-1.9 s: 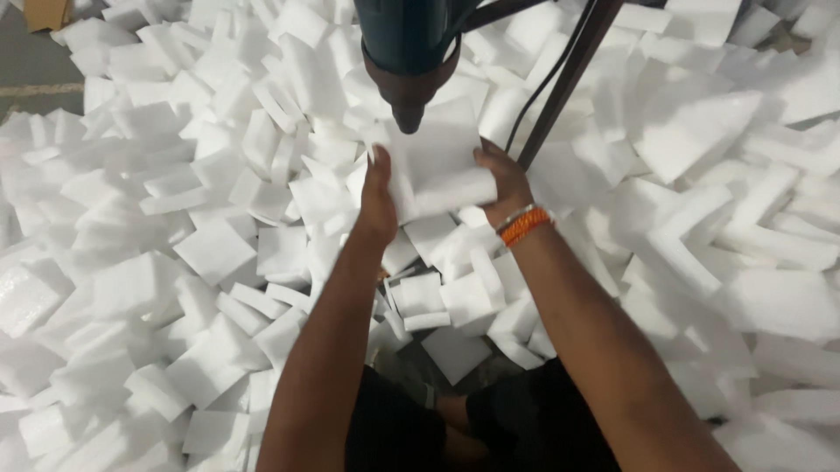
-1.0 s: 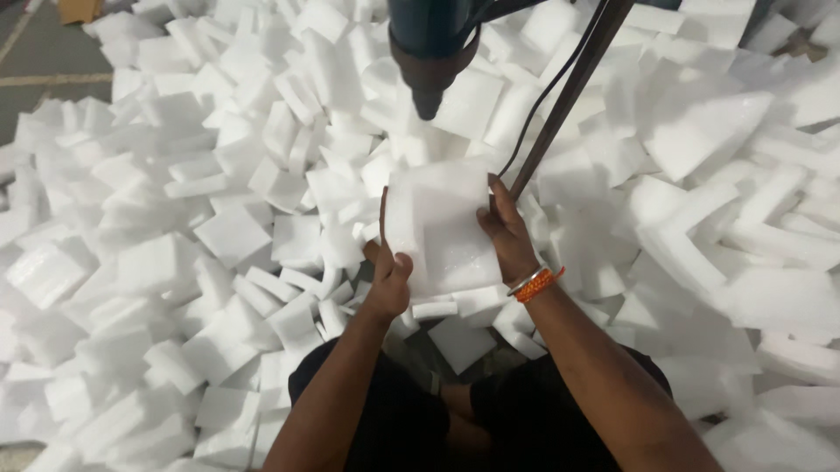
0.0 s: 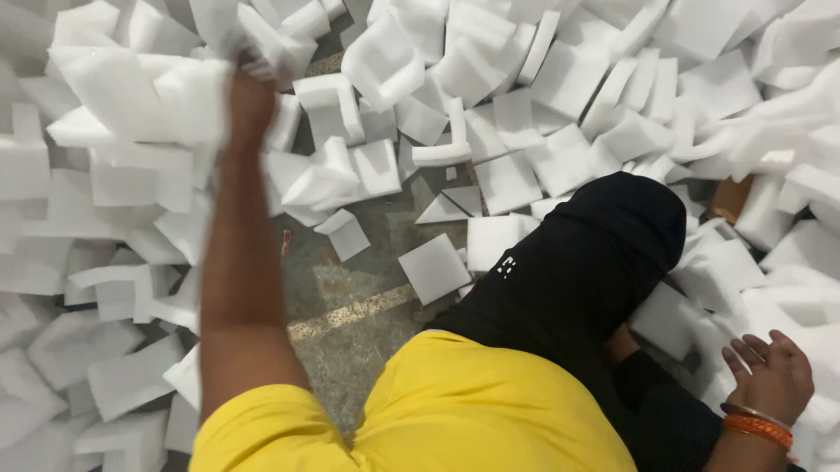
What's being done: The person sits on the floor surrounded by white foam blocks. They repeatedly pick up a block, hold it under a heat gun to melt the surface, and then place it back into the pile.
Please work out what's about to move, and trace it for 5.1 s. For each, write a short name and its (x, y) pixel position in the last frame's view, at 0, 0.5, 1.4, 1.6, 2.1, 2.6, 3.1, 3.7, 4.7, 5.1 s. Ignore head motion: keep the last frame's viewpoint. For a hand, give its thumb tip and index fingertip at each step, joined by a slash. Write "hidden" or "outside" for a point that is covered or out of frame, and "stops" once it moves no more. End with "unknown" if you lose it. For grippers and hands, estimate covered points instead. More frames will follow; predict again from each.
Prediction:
white foam corner piece: (322, 177) (342, 181) (647, 304) (554, 236) hidden hidden hidden hidden hidden hidden
L-shaped white foam piece: (446, 139) (446, 139) (446, 139) (446, 139) (446, 139) (488, 184) (507, 165) (574, 306) (702, 357) (755, 388)
square white foam slab: (375, 169) (375, 169) (375, 169) (375, 169) (375, 169) (375, 169) (375, 169) (375, 169) (424, 186) outside
left hand: (280, 75)/(253, 48) (331, 189)/(326, 168) (565, 339)/(612, 306) (491, 227)/(484, 177) (368, 108)/(345, 63) (474, 212)/(477, 198) (486, 179)/(475, 142) (561, 263)/(565, 248) (410, 188)/(380, 179) (644, 289)/(651, 234)
right hand: (785, 345)/(776, 336) (757, 360)/(758, 352) (698, 331)/(679, 305) (710, 341)/(687, 325) (689, 350)/(677, 337) (679, 359)/(670, 348) (676, 360)/(681, 342) (597, 367)/(668, 315) (686, 396)/(742, 382) (734, 427)/(831, 425)

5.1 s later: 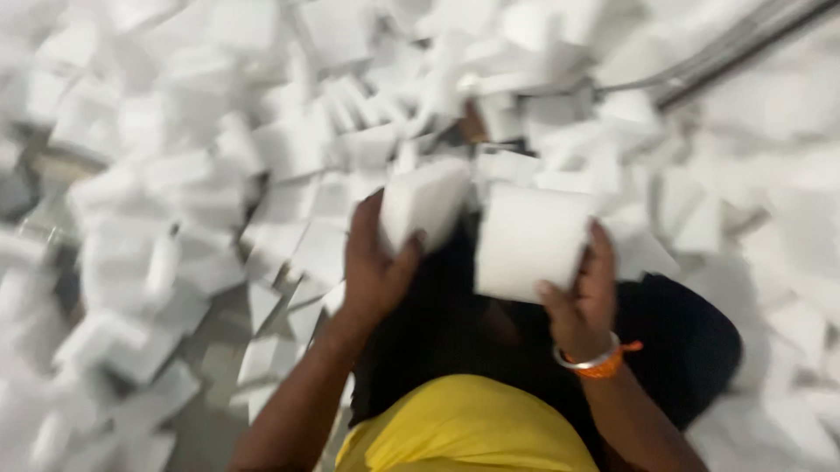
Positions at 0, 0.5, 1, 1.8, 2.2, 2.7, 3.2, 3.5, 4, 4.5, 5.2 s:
L-shaped white foam piece: (532, 243) (590, 250) (611, 235) outside outside (623, 125) (624, 218) (616, 213) (615, 169) (672, 22) outside
square white foam slab: (423, 205) (646, 202) (690, 177) outside outside (631, 118) (638, 237) (620, 224) (612, 150) outside outside
left hand: (413, 242)/(380, 199) (532, 247)/(516, 179) (559, 218)/(541, 164) outside outside (541, 96)/(550, 76) (547, 260)/(526, 146) (539, 200)/(518, 145) (536, 158)/(525, 126) (586, 8)/outside outside
right hand: (543, 283)/(591, 221) (599, 278)/(637, 233) (627, 252)/(651, 215) outside outside (633, 126)/(662, 83) (671, 173)/(632, 153) (624, 223)/(654, 172) (633, 179)/(647, 142) (710, 39)/(710, 2) outside

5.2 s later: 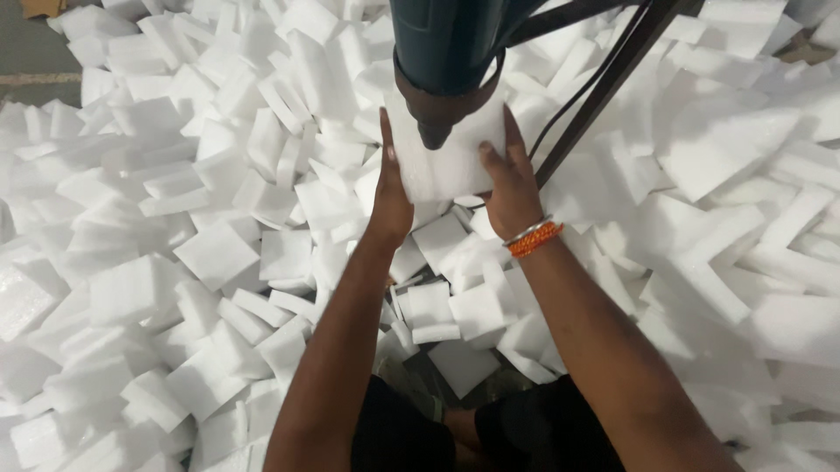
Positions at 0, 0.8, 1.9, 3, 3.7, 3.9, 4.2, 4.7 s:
L-shaped white foam piece: (469, 157) (492, 312) (512, 374) outside hidden hidden hidden hidden
square white foam slab: (412, 167) (430, 325) (438, 356) outside hidden hidden hidden hidden
left hand: (388, 147)/(389, 112) (419, 346)/(403, 272) (392, 430)/(390, 365) outside (155, 471)/(105, 440) (128, 443)/(101, 399) (128, 441)/(106, 398) (184, 454)/(125, 453)
right hand: (485, 147)/(495, 104) (496, 334)/(520, 258) (529, 440)/(539, 403) (514, 391)/(516, 376) (514, 376)/(519, 363) (521, 377)/(525, 362) (524, 384)/(526, 364) (502, 398)/(502, 375)

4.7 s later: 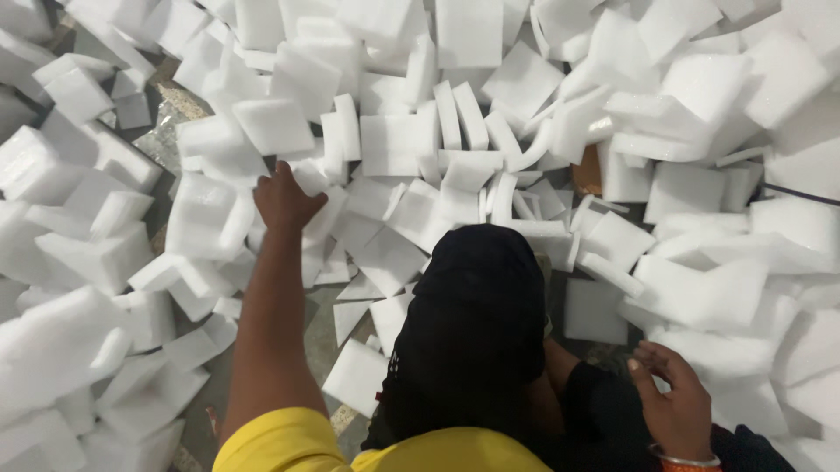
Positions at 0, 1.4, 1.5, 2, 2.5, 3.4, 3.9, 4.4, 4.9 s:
white foam corner piece: (210, 216) (204, 228) (198, 231) (234, 218) hidden hidden hidden hidden hidden
L-shaped white foam piece: (214, 147) (214, 147) (214, 147) (214, 147) (214, 147) (214, 147) (214, 147) (214, 147) (185, 182)
square white foam slab: (273, 126) (273, 126) (273, 126) (273, 126) (261, 129) (310, 184) hidden hidden hidden
left hand: (324, 199)/(286, 166) (256, 255)/(254, 240) (249, 250)/(240, 231) (177, 192)/(160, 179) (312, 163)/(281, 119) (359, 194)/(326, 180) (429, 265)/(409, 224) (261, 176)/(233, 151) (257, 180)/(223, 157)
right hand: (633, 362)/(645, 344) (628, 376)/(637, 357) (628, 376)/(638, 358) (623, 376)/(633, 357) (623, 376)/(631, 359) (598, 380)/(603, 359) (604, 378)/(610, 360) (651, 364)/(658, 339) (693, 356)/(704, 342)

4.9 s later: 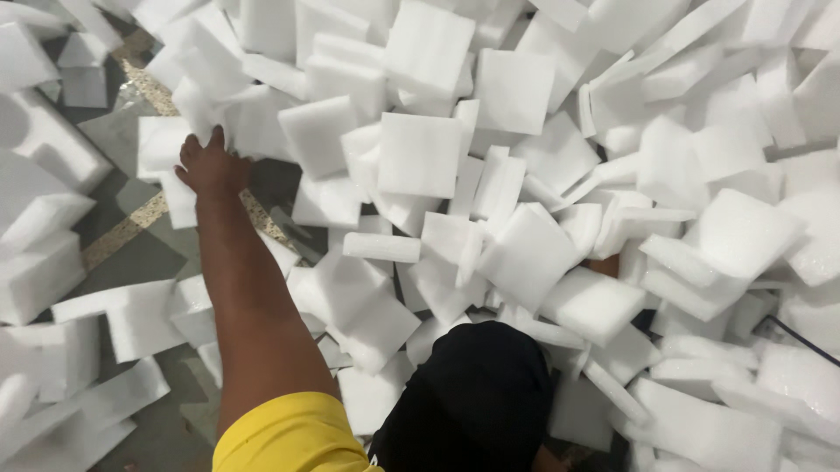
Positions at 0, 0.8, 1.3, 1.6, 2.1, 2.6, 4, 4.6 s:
L-shaped white foam piece: (168, 160) (315, 237) outside outside outside outside outside outside
square white foam slab: hidden hidden (297, 331) (297, 331) (354, 285) outside outside outside
left hand: (255, 160)/(220, 125) (373, 280)/(350, 268) outside (513, 454)/(521, 410) (358, 285)/(319, 261) outside (819, 428)/(797, 377) outside
right hand: (681, 447)/(694, 433) (669, 448)/(685, 435) outside outside outside outside outside outside

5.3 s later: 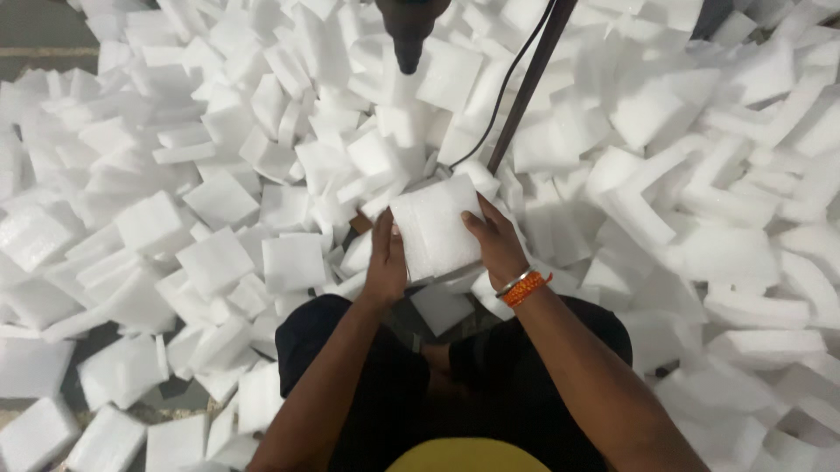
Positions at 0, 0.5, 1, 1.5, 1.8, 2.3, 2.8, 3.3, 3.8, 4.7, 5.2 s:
L-shaped white foam piece: (446, 226) (457, 244) (446, 175) (444, 50) (445, 67) (453, 177) (439, 225) (425, 140) (421, 102) (123, 353) hidden
square white foam slab: (407, 237) (412, 247) (403, 165) (396, 35) (400, 49) (412, 174) (409, 206) (390, 132) (388, 84) (72, 364) hidden
left hand: (401, 230)/(390, 205) (440, 269)/(401, 212) (396, 175)/(397, 164) (381, 43)/(388, 42) (378, 66)/(394, 50) (399, 182)/(394, 153) (374, 236)/(373, 216) (379, 123)/(369, 121) (366, 83)/(370, 82) (190, 325)/(161, 325) (342, 311)/(336, 298)
right hand: (466, 214)/(467, 193) (481, 246)/(491, 209) (456, 175)/(470, 148) (452, 29)/(462, 4) (453, 66)/(465, 37) (457, 184)/(475, 147) (455, 245)/(458, 196) (432, 155)/(426, 119) (427, 109)/(419, 77) (459, 270)/(458, 245) (458, 285)/(459, 266)

